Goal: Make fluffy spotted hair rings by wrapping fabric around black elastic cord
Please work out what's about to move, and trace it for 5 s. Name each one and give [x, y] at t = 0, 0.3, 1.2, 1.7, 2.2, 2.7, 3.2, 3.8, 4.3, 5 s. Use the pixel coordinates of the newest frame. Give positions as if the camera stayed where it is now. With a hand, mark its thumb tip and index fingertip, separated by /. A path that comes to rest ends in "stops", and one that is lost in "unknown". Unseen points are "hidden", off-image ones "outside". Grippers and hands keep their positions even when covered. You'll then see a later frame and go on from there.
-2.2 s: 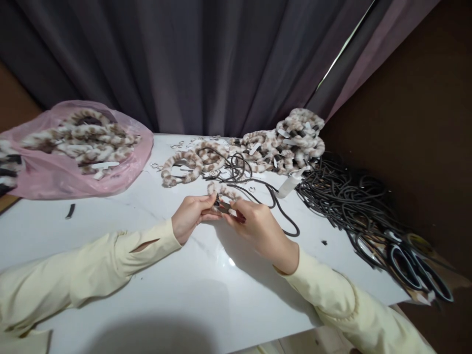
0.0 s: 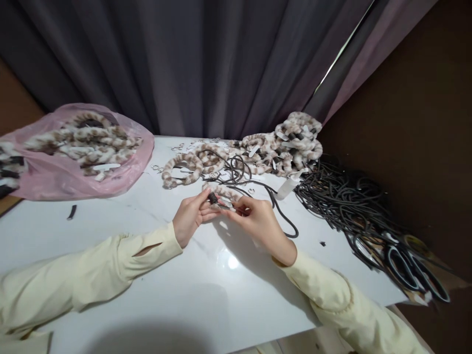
fluffy spotted ring with black binding: [221, 196] [222, 196] [304, 122] stops
pink thread snips: [229, 205] [245, 203] [356, 253] [351, 250] [332, 250] [316, 222] [318, 219] [348, 245] stops
fluffy spotted ring: [181, 169] [181, 169] [181, 169] [181, 169] [181, 169] [181, 169] [181, 169] [177, 173] [184, 177] [180, 196]
left hand: [212, 188]/[220, 195] [210, 186]/[223, 194] [331, 65]/[317, 82] unknown
right hand: [225, 210]/[237, 216] [238, 204]/[248, 212] [327, 250]/[322, 252] [321, 247]/[314, 247] [307, 238]/[303, 234] [303, 211]/[301, 212] [305, 209]/[305, 210] [193, 182]/[187, 176] [188, 175]/[179, 165] [240, 156]/[230, 146]

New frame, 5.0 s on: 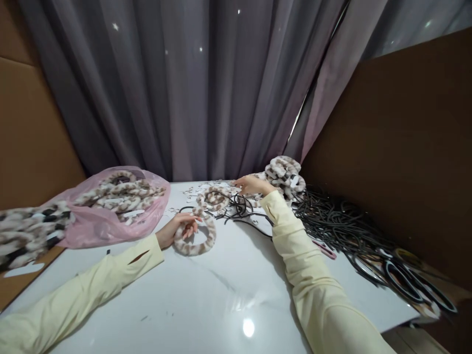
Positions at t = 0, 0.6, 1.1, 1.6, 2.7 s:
fluffy spotted ring: [195, 233] [195, 235] [195, 236] [196, 236] [217, 264]
black elastic cord: [235, 192] [226, 178] [235, 163] [241, 159] [251, 160]
left hand: [197, 216]/[201, 221] [199, 218]/[202, 224] [199, 219]/[203, 224] [199, 218]/[202, 225] [217, 232]/[218, 247]
right hand: [241, 194]/[232, 187] [229, 183]/[225, 177] [239, 168]/[233, 161] [243, 165]/[240, 156] [247, 154]/[238, 142]

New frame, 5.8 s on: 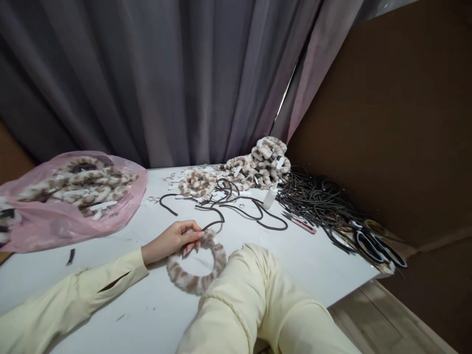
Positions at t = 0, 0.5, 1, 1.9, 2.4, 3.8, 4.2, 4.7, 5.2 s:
fluffy spotted ring: [196, 264] [195, 260] [196, 264] [196, 259] [196, 260] [199, 262] [190, 245] [186, 229] [186, 229]
black elastic cord: [215, 217] [217, 218] [199, 229] [209, 217] [209, 218] [203, 226] [195, 227] [192, 219] [191, 218]
left hand: [206, 233]/[200, 240] [205, 231]/[199, 240] [204, 230]/[198, 236] [201, 220]/[201, 232] [202, 228]/[200, 232] [197, 235]/[202, 235] [193, 217]/[188, 220] [187, 218]/[181, 218] [187, 217]/[183, 217]

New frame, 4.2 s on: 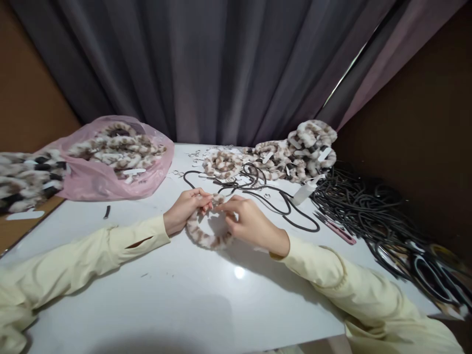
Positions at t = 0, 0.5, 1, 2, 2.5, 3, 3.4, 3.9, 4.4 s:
fluffy spotted ring: [210, 225] [208, 209] [207, 208] [222, 235] [226, 241] [223, 238] [208, 214] [213, 210] [215, 219]
black elastic cord: [217, 208] [214, 200] [213, 199] [234, 232] [252, 235] [228, 200] [216, 204] [211, 203] [215, 210]
left hand: [216, 198]/[210, 200] [209, 198]/[203, 197] [209, 197]/[206, 197] [215, 208]/[213, 214] [214, 220]/[221, 222] [218, 213]/[218, 215] [210, 202]/[205, 201] [203, 200]/[210, 190] [204, 205]/[214, 201]
right hand: [231, 215]/[214, 212] [219, 211]/[212, 189] [218, 208]/[211, 193] [229, 205]/[231, 218] [225, 201]/[228, 212] [222, 199]/[221, 195] [219, 214]/[211, 199] [217, 214]/[224, 227] [227, 227]/[225, 231]

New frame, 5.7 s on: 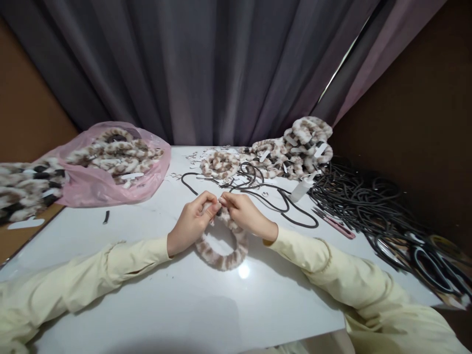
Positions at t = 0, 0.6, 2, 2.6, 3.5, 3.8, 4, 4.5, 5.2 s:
fluffy spotted ring: [221, 241] [221, 245] [219, 243] [214, 221] [208, 216] [212, 218] [212, 219] [219, 226] [222, 234]
black elastic cord: [223, 208] [234, 223] [221, 216] [222, 198] [213, 201] [213, 205] [212, 208] [218, 207] [222, 210]
left hand: [221, 204]/[217, 209] [221, 209]/[218, 211] [219, 211]/[219, 215] [216, 192]/[209, 199] [215, 193]/[210, 200] [214, 198]/[218, 197] [213, 198]/[219, 199] [214, 203]/[216, 205] [221, 205]/[220, 209]
right hand: [229, 207]/[229, 210] [219, 206]/[225, 212] [230, 207]/[229, 210] [229, 191]/[219, 191] [215, 209]/[217, 217] [214, 213]/[218, 224] [215, 216]/[216, 226] [225, 204]/[223, 210] [225, 200]/[220, 206]

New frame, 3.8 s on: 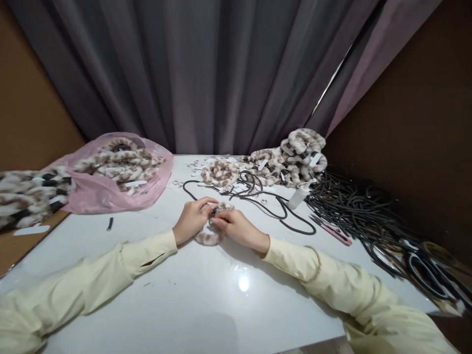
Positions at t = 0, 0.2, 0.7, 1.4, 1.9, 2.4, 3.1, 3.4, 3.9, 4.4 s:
fluffy spotted ring: [212, 225] [213, 226] [219, 233] [222, 241] [220, 236] [211, 219] [213, 225] [215, 229] [221, 238] [223, 239]
black elastic cord: [214, 212] [213, 215] [219, 214] [222, 217] [220, 211] [211, 203] [213, 213] [216, 214] [220, 214] [222, 216]
left hand: [214, 205]/[218, 205] [214, 205]/[219, 206] [215, 210]/[216, 212] [221, 212]/[220, 216] [221, 205]/[217, 212] [214, 200]/[208, 205] [212, 204]/[217, 204] [214, 209]/[217, 207] [218, 207]/[216, 214] [220, 212]/[221, 213]
right hand: [214, 220]/[218, 231] [216, 223]/[217, 233] [225, 211]/[223, 217] [225, 207]/[220, 214] [224, 201]/[220, 201] [220, 219]/[211, 213] [215, 221]/[222, 233] [219, 223]/[217, 231] [231, 207]/[224, 213] [225, 208]/[220, 215]

